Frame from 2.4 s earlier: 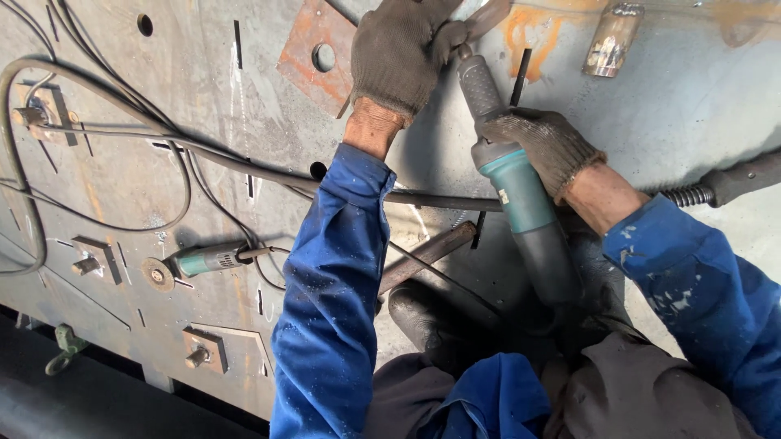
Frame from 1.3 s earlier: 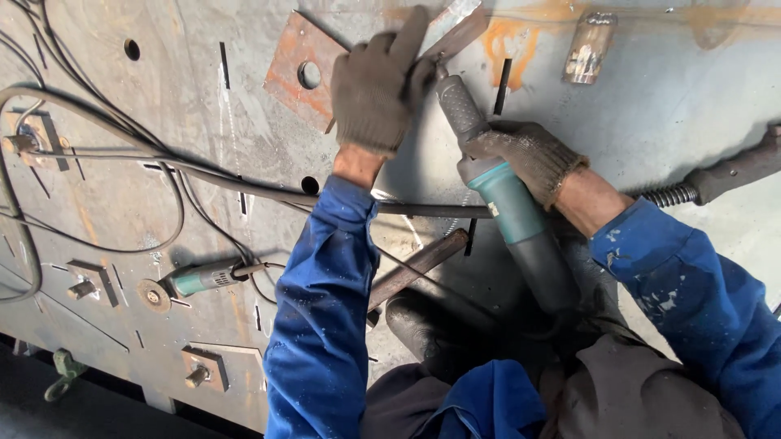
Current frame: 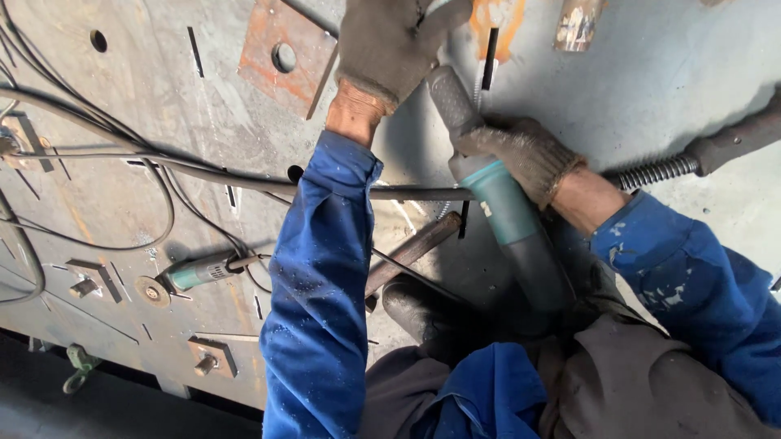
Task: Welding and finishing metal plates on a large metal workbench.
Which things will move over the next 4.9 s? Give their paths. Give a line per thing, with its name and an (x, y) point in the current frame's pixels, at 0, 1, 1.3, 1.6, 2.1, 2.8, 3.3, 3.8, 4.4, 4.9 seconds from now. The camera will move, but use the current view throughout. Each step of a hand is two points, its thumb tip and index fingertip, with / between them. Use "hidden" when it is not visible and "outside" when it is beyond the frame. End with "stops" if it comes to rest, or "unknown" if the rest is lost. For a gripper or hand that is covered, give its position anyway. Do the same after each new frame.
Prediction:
teal straight die grinder: (497, 198) (494, 197) (487, 198) (496, 194) (491, 198) (496, 197) (493, 207) (496, 224) (514, 219) (510, 215)
grey square steel plate with hole: hidden hidden hidden hidden hidden hidden hidden (423, 30) (409, 57) (413, 59)
left hand: (465, 16)/(444, 15) (458, 16)/(435, 29) (460, 16)/(432, 27) (457, 11)/(437, 14) (458, 18)/(433, 28) (454, 30)/(433, 14) (447, 20)/(421, 30) outside (367, 35)/(361, 46) (365, 53)/(358, 51)
right hand: (465, 141)/(454, 150) (461, 140)/(454, 145) (458, 142)/(471, 163) (458, 137)/(454, 144) (454, 142)/(452, 143) (461, 143)/(458, 142) (459, 153)/(458, 151) (485, 184)/(473, 185) (510, 197)/(500, 181) (506, 192)/(498, 177)

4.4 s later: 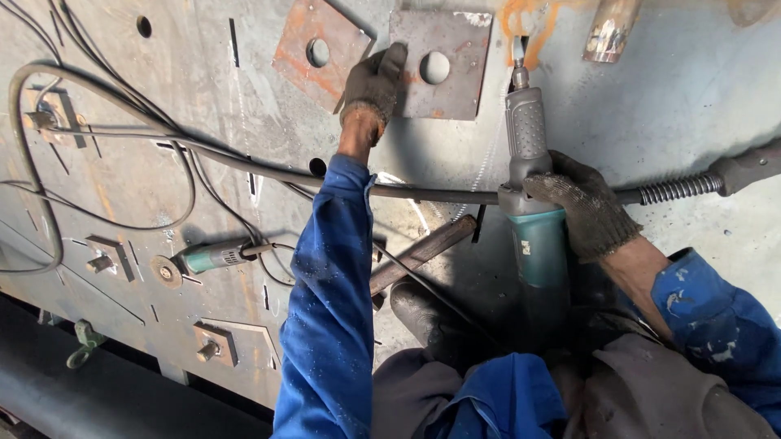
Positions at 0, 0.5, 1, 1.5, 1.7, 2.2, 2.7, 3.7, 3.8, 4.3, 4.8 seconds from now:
teal straight die grinder: (535, 219) (527, 218) (536, 197) (496, 200) (506, 212) (465, 190) (392, 143) (205, 11) (201, 9) (185, 2) (190, 26)
grey square steel plate with hole: (439, 66) (443, 68) (497, 52) stops
short steel cylinder pin: (610, 30) (610, 30) (610, 30) (610, 30) (610, 30) (610, 30) (610, 30) (610, 30) (610, 30) (610, 30) (483, 84)
left hand: (403, 42)/(396, 54) (400, 59)/(392, 59) (527, 288)/(532, 237) (525, 271)/(516, 229) (528, 297)/(517, 236) (493, 291)/(503, 258) (441, 215)/(426, 185) (229, 21)/(193, 7) (232, 21)/(193, 9) (217, 64)/(156, 33) (479, 133)/(444, 45)
right hand: (532, 198)/(522, 182) (527, 194)/(520, 180) (546, 168)/(540, 154) (459, 112)/(451, 124) (454, 117)/(446, 130) (513, 192)/(487, 140) (471, 197)/(465, 115) (606, 195)/(629, 139) (586, 180)/(609, 119) (571, 15)/outside (487, 121)/(492, 47)

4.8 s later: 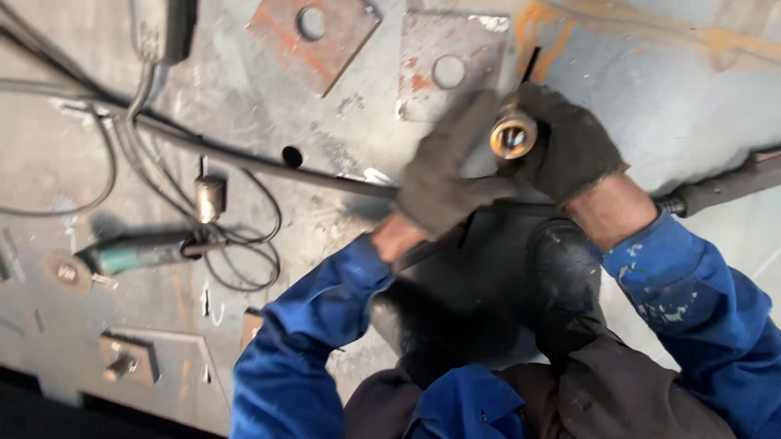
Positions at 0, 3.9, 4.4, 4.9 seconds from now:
grey square steel plate with hole: (451, 67) (451, 67) (451, 67) (424, 71)
short steel cylinder pin: (514, 134) (531, 142) stops
welding torch with black hose: (732, 183) hidden hidden (579, 23)
left hand: (509, 189)/(492, 95) (420, 172)/(401, 132) (301, 89)/(265, 77) (466, 130)/(450, 59)

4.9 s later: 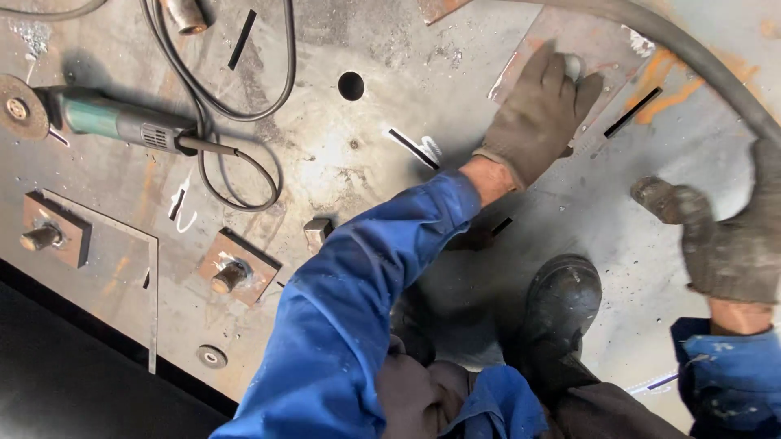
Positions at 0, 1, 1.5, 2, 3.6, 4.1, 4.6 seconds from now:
grey square steel plate with hole: (574, 67) (357, 160) (362, 176) (379, 157) (398, 86) (384, 57) (382, 56)
short steel cylinder pin: (659, 199) (659, 199) (659, 199) (659, 199) (659, 199) (643, 165) (629, 136)
welding torch with black hose: (720, 79) (603, 34) stops
left hand: (561, 145)/(591, 63) (296, 149)/(340, 139) (304, 172)/(342, 163) (309, 164)/(345, 165) (416, 142)/(358, 67) (411, 125)/(339, 47) (402, 120)/(337, 48)
right hand: (688, 193)/(734, 154) (545, 227)/(561, 156) unknown

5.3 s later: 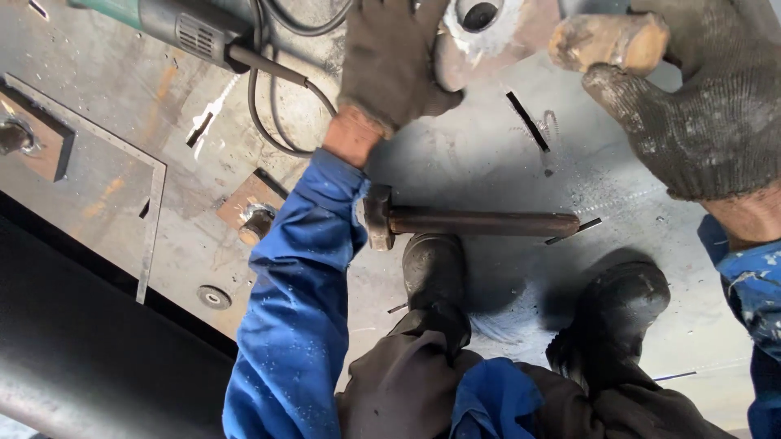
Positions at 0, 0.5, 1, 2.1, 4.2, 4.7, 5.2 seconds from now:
grey square steel plate with hole: (491, 27) (477, 27) (474, 21) (479, 32) (437, 16) (437, 16) outside
short steel cylinder pin: (608, 44) (631, 78) (586, 94) (593, 95) (477, 93) stops
teal angle grinder: (153, 17) (153, 17) (153, 17) (153, 17) hidden (69, 12) (119, 110)
left hand: (451, 89)/outside (450, 114)/outside (418, 73)/outside (476, 116)/(446, 10) unknown
right hand: (598, 92)/(622, 49) (613, 115)/(665, 56) (573, 126)/(610, 67) (577, 126)/(620, 64) (524, 186)/(553, 130) (483, 273)/(482, 213) (446, 95)/(437, 59)

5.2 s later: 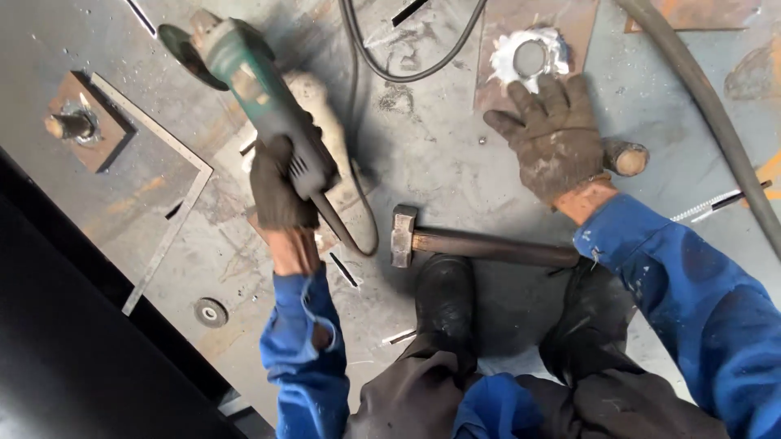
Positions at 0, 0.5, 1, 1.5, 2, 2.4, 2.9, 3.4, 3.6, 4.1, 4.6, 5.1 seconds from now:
grey square steel plate with hole: (533, 55) (474, 35) stops
teal angle grinder: (259, 98) (564, 193) (685, 173) (648, 215) (684, 107) (477, 180) (476, 169) (475, 179) (470, 176) (473, 177) (446, 145) (454, 148)
left hand: (282, 139)/(293, 111) (536, 290)/(536, 189) (504, 295)/(523, 238) (540, 316)/(552, 274) (510, 261)/(523, 229) (502, 209)/(509, 210) (502, 204)/(507, 194) (502, 204)/(506, 189) (502, 203)/(505, 188) (508, 196)/(512, 175) (475, 193)/(479, 196) (473, 188)/(473, 199)
right hand: (510, 139)/(505, 109) (586, 173)/(539, 142) (687, 177)/(645, 141) (652, 211)/(634, 176) (588, 217)/(611, 163) (485, 214)/(510, 173) (493, 201)/(516, 168) (504, 206)/(515, 162) (501, 207)/(505, 168) (458, 214)/(459, 175) (450, 171)/(440, 118) (473, 184)/(486, 128)

